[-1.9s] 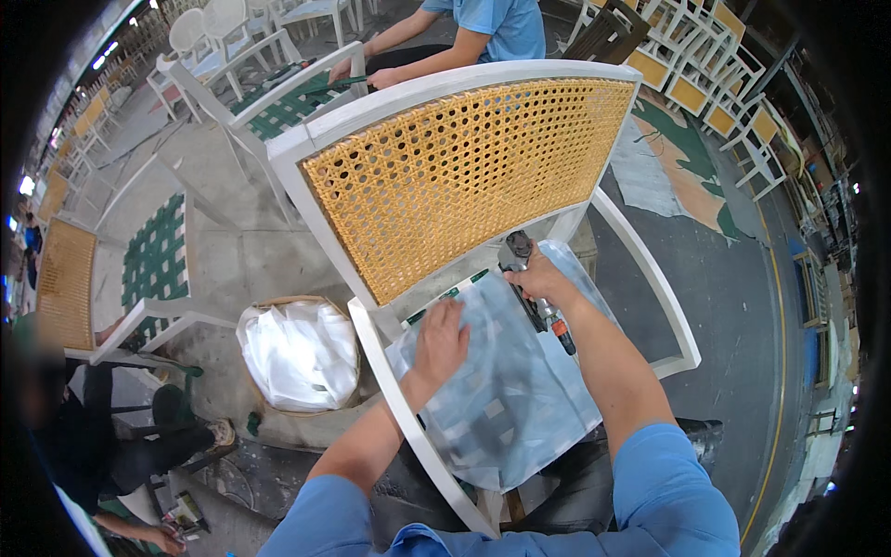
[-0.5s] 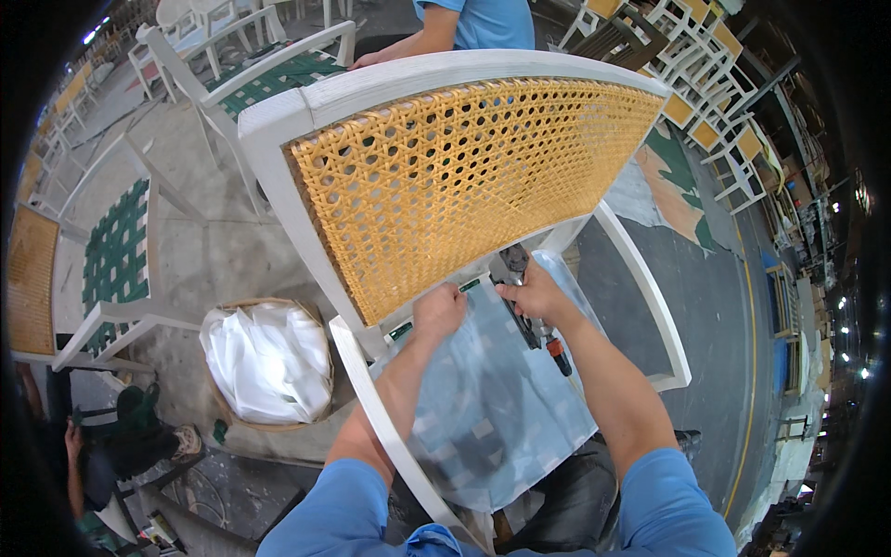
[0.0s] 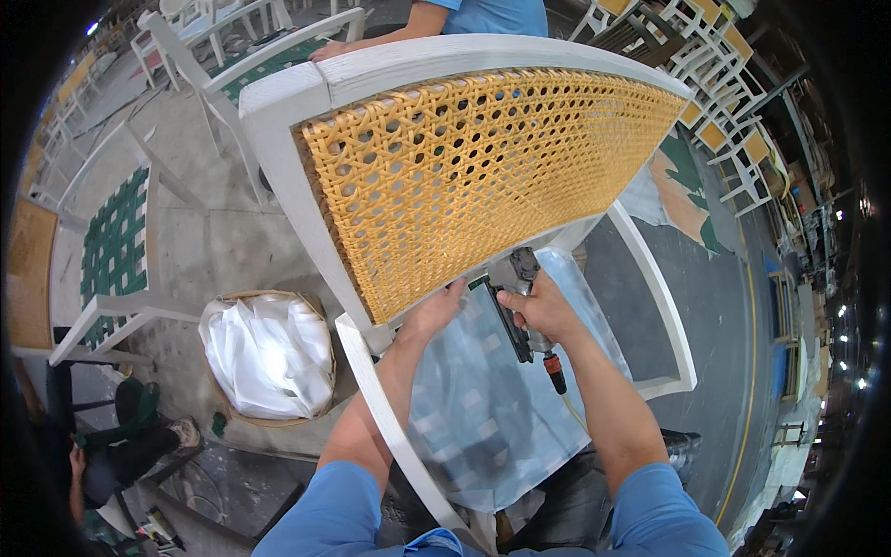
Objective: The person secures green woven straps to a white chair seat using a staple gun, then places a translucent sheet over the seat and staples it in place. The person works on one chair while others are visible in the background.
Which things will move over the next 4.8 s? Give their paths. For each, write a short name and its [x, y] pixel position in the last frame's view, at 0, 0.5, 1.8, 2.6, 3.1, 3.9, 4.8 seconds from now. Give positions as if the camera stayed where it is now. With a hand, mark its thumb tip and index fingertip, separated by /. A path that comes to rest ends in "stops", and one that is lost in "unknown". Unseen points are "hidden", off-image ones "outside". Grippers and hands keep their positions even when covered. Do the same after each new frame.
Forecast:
pneumatic staple gun: [525, 309] [524, 313] [507, 309] [505, 307] [486, 328] [474, 323] [467, 319]
left hand: [464, 281]/[453, 277] [468, 296]/[458, 294] [432, 301]/[429, 285] [426, 308]/[418, 310] [428, 307]/[422, 308] [426, 370]/[428, 352] [406, 330]/[398, 317]
right hand: [497, 295]/[506, 269] [494, 301]/[503, 277] [478, 305]/[508, 262] [476, 300]/[496, 259] [453, 323]/[460, 287] [445, 321]/[469, 270] [441, 324]/[466, 271]

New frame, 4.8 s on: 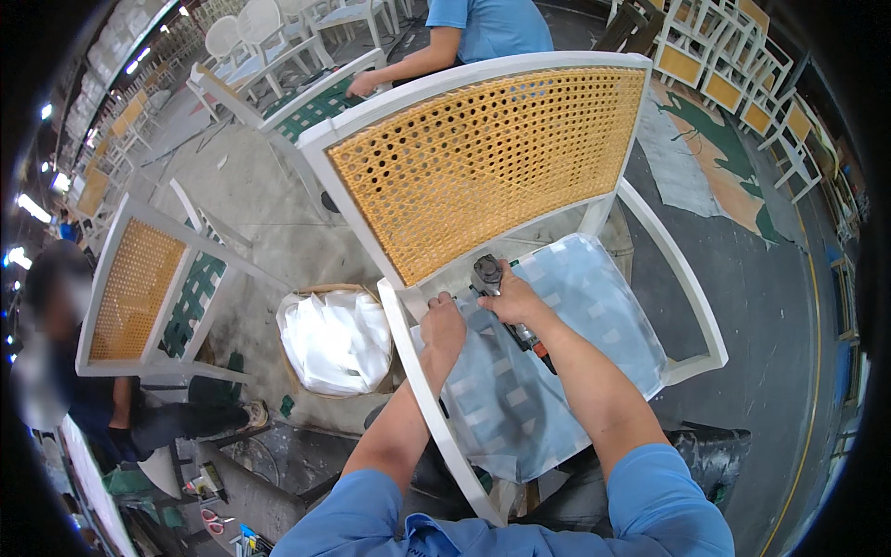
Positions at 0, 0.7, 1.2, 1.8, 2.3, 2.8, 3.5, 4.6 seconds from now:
pneumatic staple gun: [501, 301] [498, 307] [485, 308] [474, 311] [486, 312] [469, 319] stops
left hand: [451, 313]/[444, 302] [454, 313]/[443, 302] [458, 313]/[445, 303] [446, 334]/[394, 316] [456, 311]/[418, 303] [445, 306]/[426, 310] [441, 312]/[427, 309] [451, 312]/[444, 306]
right hand: [477, 304]/[500, 260] [467, 309]/[471, 272] [463, 314]/[468, 278] [462, 316]/[472, 272] [469, 316]/[487, 270] [456, 324]/[460, 288] [456, 321]/[462, 272] [466, 325]/[471, 277]

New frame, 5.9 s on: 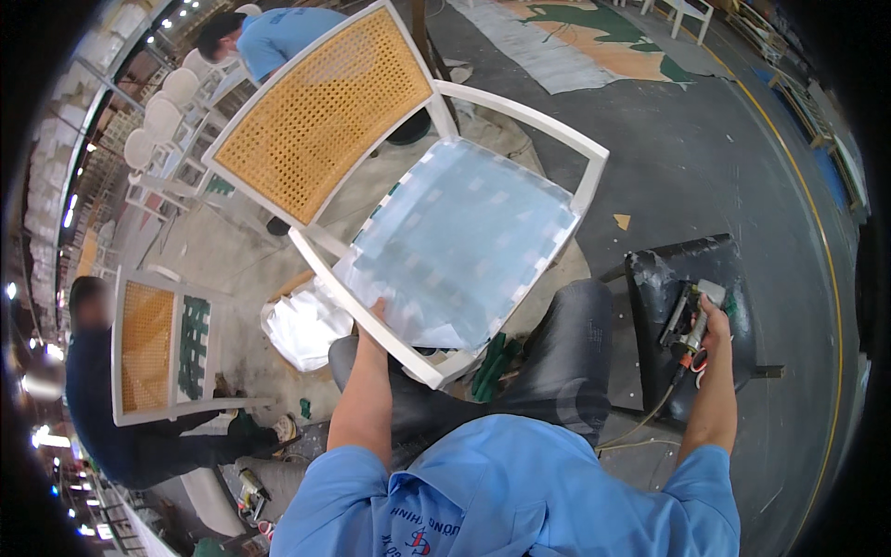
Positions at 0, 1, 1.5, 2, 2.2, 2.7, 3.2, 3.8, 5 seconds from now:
left hand: [394, 293]/[384, 292] [427, 333]/[425, 331] [379, 283]/[387, 283] [369, 278]/[369, 278] [371, 273]/[378, 272] [359, 285]/[370, 289] [418, 285]/[416, 300] [372, 266]/[371, 275] [354, 263]/[354, 271]
right hand: [702, 286]/[698, 293] [442, 340]/[453, 330] [443, 336]/[458, 326] [435, 327]/[443, 318] [438, 315]/[440, 306] [444, 306]/[440, 300] [436, 311]/[435, 306] [443, 319]/[441, 312] [450, 318]/[453, 313]

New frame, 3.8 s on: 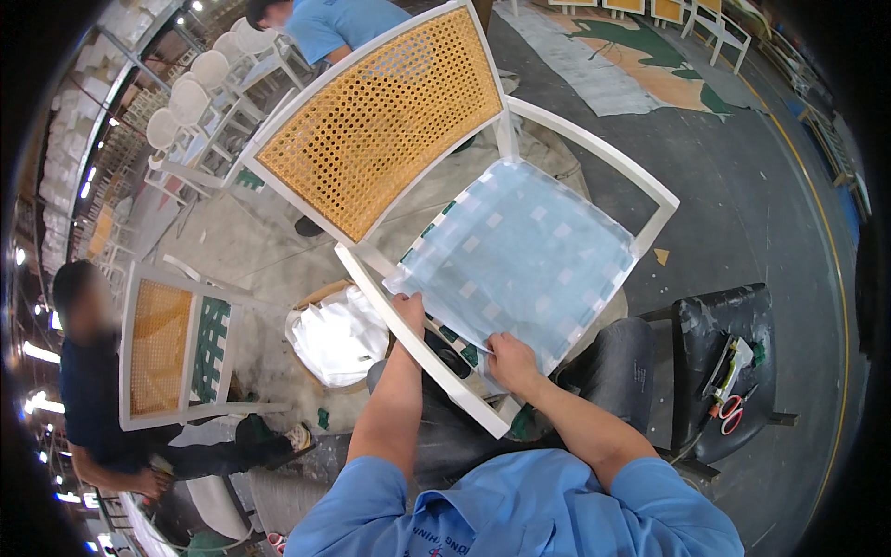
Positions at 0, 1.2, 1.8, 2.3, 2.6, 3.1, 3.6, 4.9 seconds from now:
left hand: [421, 288]/[419, 297] [400, 281]/[399, 290] [413, 285]/[417, 299] [421, 284]/[425, 296] [419, 277]/[422, 288] [417, 276]/[416, 285] [416, 274]/[411, 280] [418, 269]/[417, 277]
right hand: [494, 353]/[492, 346] [501, 353]/[504, 348] [504, 351]/[507, 348] [499, 353]/[504, 348] [500, 355]/[504, 349] [499, 355]/[504, 349] [495, 360]/[500, 350] [512, 387]/[517, 352]

